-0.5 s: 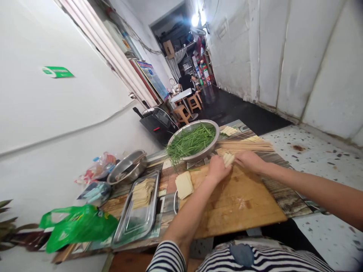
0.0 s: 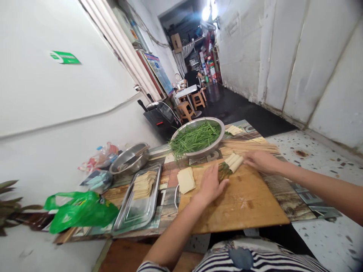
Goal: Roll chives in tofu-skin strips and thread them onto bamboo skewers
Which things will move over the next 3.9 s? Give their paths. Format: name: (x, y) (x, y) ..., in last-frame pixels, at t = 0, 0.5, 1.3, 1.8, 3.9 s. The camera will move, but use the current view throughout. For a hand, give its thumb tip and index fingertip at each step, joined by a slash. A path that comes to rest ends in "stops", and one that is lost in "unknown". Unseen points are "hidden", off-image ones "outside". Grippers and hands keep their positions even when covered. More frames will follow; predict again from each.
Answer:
tofu-skin strip: (186, 180) (186, 180) (184, 178) (200, 178) (212, 196)
left hand: (227, 180)/(221, 165) (190, 191)/(195, 188) (181, 203)/(184, 196) (183, 203)/(185, 193) unknown
right hand: (245, 161)/(249, 162) (199, 176)/(201, 177) (190, 182)/(193, 185) (207, 186)/(207, 187) (197, 119)/(198, 121)

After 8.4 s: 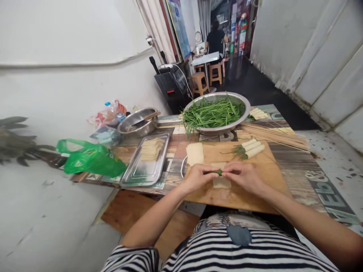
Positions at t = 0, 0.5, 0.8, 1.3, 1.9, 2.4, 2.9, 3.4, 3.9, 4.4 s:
tofu-skin strip: (221, 178) (220, 171) (220, 171) (219, 170) (219, 170) (219, 170) (219, 169) (216, 169) stops
small bunch of chives: (218, 172) (221, 180) (221, 180) (221, 180) (222, 178) (222, 178) hidden hidden hidden hidden
left hand: (220, 175)/(222, 171) (215, 185)/(222, 184) (219, 191)/(221, 184) (220, 183)/(221, 182) (218, 181)/(223, 180) (220, 178)/(223, 181) (219, 179)/(222, 177) (220, 179)/(219, 178) (219, 177)/(218, 181) (217, 178)/(219, 176)
right hand: (224, 173)/(223, 176) (233, 187)/(222, 184) (230, 190)/(223, 186) (227, 184)/(225, 185) (223, 176)/(228, 182) (228, 181)/(222, 180) (223, 180)/(223, 182) (220, 176)/(225, 181) stops

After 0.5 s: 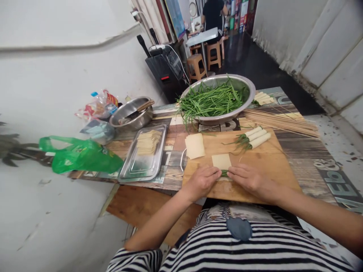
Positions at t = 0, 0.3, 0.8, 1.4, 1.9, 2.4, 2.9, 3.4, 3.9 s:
left hand: (217, 178)/(224, 176) (221, 184)/(223, 176) (222, 176)/(223, 175) (220, 174)/(225, 172) (222, 171)/(225, 173) (221, 172)/(224, 169) (222, 172)/(222, 170) (222, 169)/(220, 173) (219, 170)/(221, 168)
right hand: (237, 179)/(225, 177) (233, 183)/(226, 178) (230, 177)/(228, 177) (225, 168)/(231, 174) (231, 174)/(225, 173) (226, 172)/(225, 174) (222, 168)/(227, 173) stops

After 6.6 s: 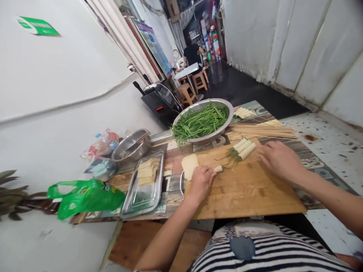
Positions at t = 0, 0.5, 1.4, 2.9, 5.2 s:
skewer of tofu-skin chive rolls: (244, 149) (244, 149) (233, 186) (225, 177) (237, 160)
tofu-skin strip: (217, 170) (217, 168) (218, 166) (218, 167) (228, 155)
left hand: (214, 172)/(214, 173) (215, 171)/(214, 173) (216, 169)/(216, 173) (215, 170)/(216, 176) (236, 168)/(232, 160)
right hand: (258, 155)/(260, 155) (264, 151)/(264, 154) (258, 193)/(255, 192) (243, 180)/(245, 185) (265, 134)/(265, 136)

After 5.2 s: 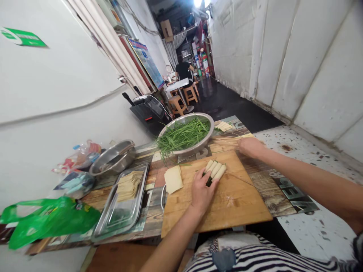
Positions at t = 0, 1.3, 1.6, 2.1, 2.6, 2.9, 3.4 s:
bamboo skewer: (231, 139) (239, 189) (239, 189) (236, 187) (234, 186) (232, 184) (230, 183)
right hand: (242, 146)/(242, 147) (271, 211)/(254, 198) (270, 210)/(254, 197) (266, 205)/(250, 194) (263, 203)/(246, 193) (259, 199)/(243, 191) (253, 197)/(236, 189)

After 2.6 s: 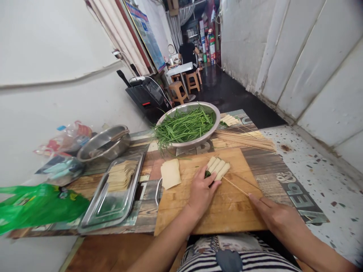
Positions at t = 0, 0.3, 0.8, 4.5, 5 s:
tofu-skin strip: (171, 173) (171, 173) (171, 173) hidden (209, 128)
left hand: (219, 181)/(217, 174) (218, 181)/(218, 175) (219, 181)/(218, 175) (180, 199)/(184, 193) (178, 201)/(183, 193)
right hand: (267, 209)/(249, 197) (265, 205)/(247, 194) (256, 202)/(238, 191) unknown

